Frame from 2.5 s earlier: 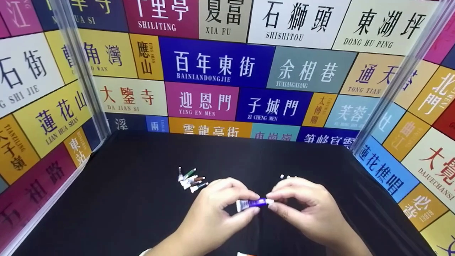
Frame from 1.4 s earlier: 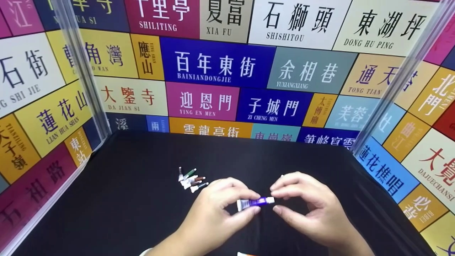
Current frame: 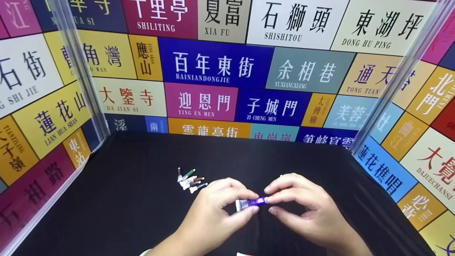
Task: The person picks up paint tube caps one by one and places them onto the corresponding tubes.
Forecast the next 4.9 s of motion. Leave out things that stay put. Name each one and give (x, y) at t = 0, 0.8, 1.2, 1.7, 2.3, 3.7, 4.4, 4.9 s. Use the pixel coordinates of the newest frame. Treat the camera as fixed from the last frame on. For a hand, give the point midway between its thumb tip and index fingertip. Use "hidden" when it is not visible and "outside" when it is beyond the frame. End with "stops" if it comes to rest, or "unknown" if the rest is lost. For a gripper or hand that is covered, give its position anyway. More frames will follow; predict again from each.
purple paint tube: (252, 203) (251, 204) (252, 204) (253, 200) (255, 204) (251, 224) (253, 234) (251, 242)
white tube cap: (268, 200) (269, 202) (269, 201) (269, 198) (269, 202) (262, 225) (261, 236) (258, 243)
left hand: (263, 201) (264, 202) (264, 202) (262, 199) (262, 203) (255, 222) (256, 233) (252, 240)
right hand: (274, 203) (271, 199) (271, 199) (273, 196) (288, 175) (312, 158) (308, 168) (307, 174)

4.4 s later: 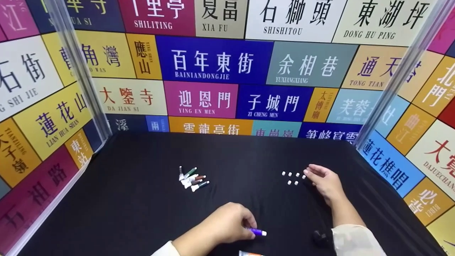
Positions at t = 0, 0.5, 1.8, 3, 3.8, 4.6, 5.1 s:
purple paint tube: (255, 232) (253, 240) (250, 242) stops
white tube cap: (264, 233) (261, 241) stops
white tube cap: (304, 177) (304, 177) (305, 175) (304, 167) (299, 164) (293, 163) (290, 164)
left hand: (258, 231) (255, 238) (252, 221) (232, 190) (223, 182) (211, 180) (208, 181)
right hand: (311, 164) (309, 170) (308, 171) (307, 164) (302, 159) (297, 158) (294, 160)

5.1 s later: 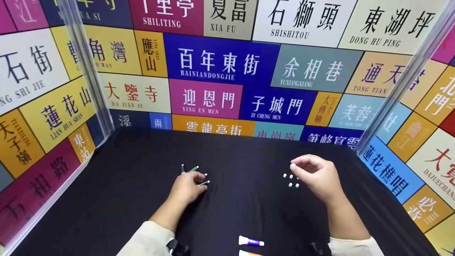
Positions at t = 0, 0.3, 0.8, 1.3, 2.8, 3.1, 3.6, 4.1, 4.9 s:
dark teal paint tube: (203, 183) (203, 185) (203, 185) (202, 180) (221, 169) (229, 171) (234, 176) (238, 179) (247, 190)
white tube cap: (293, 166) (292, 166) (292, 167) (293, 168) (296, 183) (297, 184) (298, 183) (299, 187) (295, 188)
left hand: (210, 180) (209, 181) (209, 182) (209, 176) (230, 165) (238, 167) (245, 171) (251, 175) (260, 186)
right hand: (297, 162) (296, 162) (296, 163) (297, 165) (300, 180) (302, 180) (303, 181) (302, 185) (300, 187)

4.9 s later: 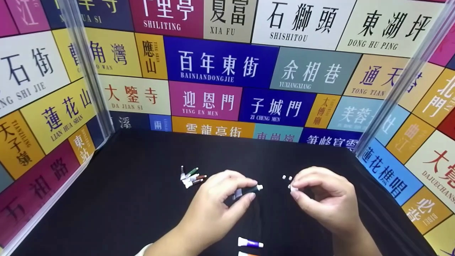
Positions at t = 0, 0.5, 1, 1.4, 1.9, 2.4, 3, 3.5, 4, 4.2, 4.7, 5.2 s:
dark teal paint tube: (246, 191) (252, 199) (253, 200) (254, 202) (255, 203) (254, 204) (253, 204) (253, 202) stops
white tube cap: (294, 189) (290, 193) (282, 198) (277, 200) (275, 201) (271, 203) (270, 202) (270, 199) stops
left hand: (259, 186) (265, 195) (267, 197) (268, 198) (269, 199) (268, 201) (269, 201) (268, 199) stops
right hand: (298, 188) (295, 192) (287, 198) (283, 200) (280, 200) (277, 200) (277, 200) (280, 196) (276, 199) (274, 198) (275, 196) (274, 200)

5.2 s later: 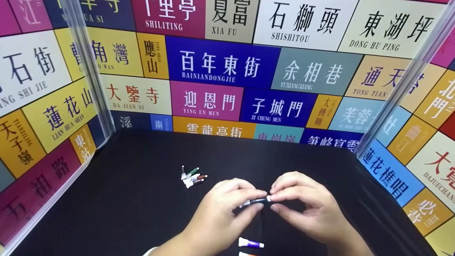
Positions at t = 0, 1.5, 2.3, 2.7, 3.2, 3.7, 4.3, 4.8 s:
dark teal paint tube: (255, 201) (257, 196) (258, 204) (258, 210) (257, 216) (254, 219) (253, 221) (253, 224)
white tube cap: (269, 198) (273, 195) (271, 204) (269, 210) (268, 217) (265, 221) (261, 222) (261, 225)
left hand: (269, 197) (264, 193) (264, 202) (262, 208) (261, 214) (258, 218) (256, 218) (255, 220)
right hand: (276, 200) (277, 192) (293, 164) (299, 157) (303, 160) (304, 167) (303, 174) (302, 180)

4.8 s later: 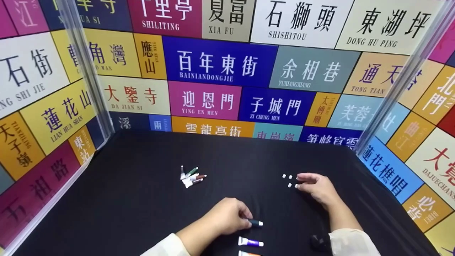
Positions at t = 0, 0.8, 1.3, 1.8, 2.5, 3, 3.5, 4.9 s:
white tube cap: (296, 186) (296, 186) (296, 186) (296, 181) (292, 174) (291, 169) (290, 169) (279, 180)
left hand: (255, 219) (255, 223) (254, 212) (243, 196) (230, 183) (219, 177) (211, 174) (202, 181)
right hand: (301, 178) (299, 182) (300, 182) (300, 177) (297, 169) (295, 166) (294, 164) (285, 177)

